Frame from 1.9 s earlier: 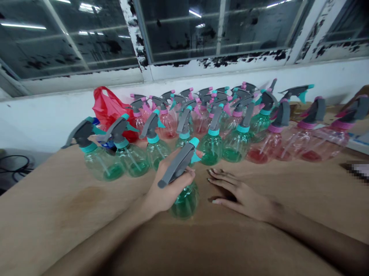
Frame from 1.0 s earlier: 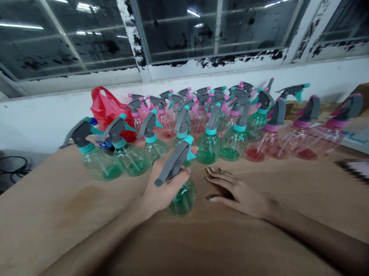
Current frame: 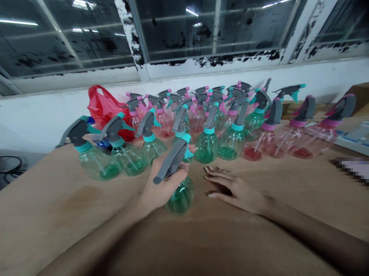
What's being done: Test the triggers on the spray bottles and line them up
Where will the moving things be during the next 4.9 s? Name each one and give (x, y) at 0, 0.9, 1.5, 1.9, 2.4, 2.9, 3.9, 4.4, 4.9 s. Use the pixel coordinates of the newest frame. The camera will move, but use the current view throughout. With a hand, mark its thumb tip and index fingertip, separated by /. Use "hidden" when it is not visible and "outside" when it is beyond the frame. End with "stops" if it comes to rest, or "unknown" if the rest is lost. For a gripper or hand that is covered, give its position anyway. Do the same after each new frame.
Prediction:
green spray bottle with grey and teal trigger: (177, 180) (175, 181) (176, 181) (176, 181) (176, 181) (176, 182) (176, 182) (176, 182) (156, 193)

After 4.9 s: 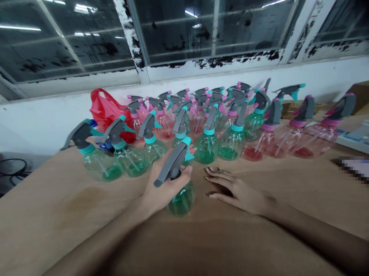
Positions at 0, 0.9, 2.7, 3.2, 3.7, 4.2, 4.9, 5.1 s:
green spray bottle with grey and teal trigger: (158, 193) (123, 212) (61, 166) stops
green spray bottle with grey and teal trigger: (95, 156) (95, 156) (86, 186) (119, 215) (174, 199) (169, 189) stops
right hand: (215, 198)/(206, 179) (174, 192)/(174, 182) (68, 203)/(100, 176) (109, 241)/(133, 200) (165, 238)/(174, 181) (204, 205)/(196, 179) stops

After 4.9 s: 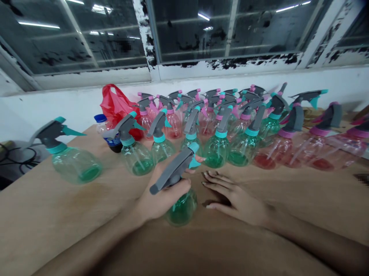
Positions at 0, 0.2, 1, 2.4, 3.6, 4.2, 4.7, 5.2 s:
left hand: (189, 179)/(201, 158) (187, 178)/(195, 172) (187, 178)/(197, 156) (197, 178)/(204, 154) (195, 173)/(199, 153) (194, 172)/(198, 153) (195, 173)/(199, 156) (189, 177)/(196, 158)

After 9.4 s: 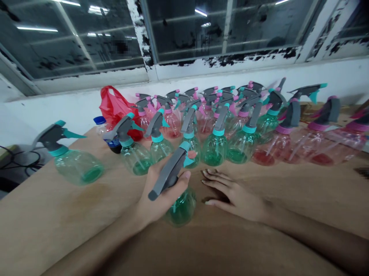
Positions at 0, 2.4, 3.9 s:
green spray bottle with grey and teal trigger: hidden (101, 163) (101, 155)
green spray bottle with grey and teal trigger: (133, 149) (123, 157) (161, 213)
right hand: (210, 204)/(202, 182) (111, 164)/(133, 141) (195, 229)/(191, 187)

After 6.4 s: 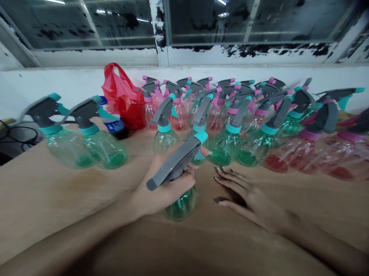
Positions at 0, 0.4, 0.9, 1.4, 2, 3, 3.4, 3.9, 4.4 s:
left hand: (191, 175)/(209, 152) (191, 174)/(208, 151) (191, 173)/(207, 150) (192, 172)/(200, 171) (190, 168)/(196, 175) (192, 169)/(197, 170) (192, 170)/(200, 156) (190, 172)/(204, 166) (188, 169)/(196, 163)

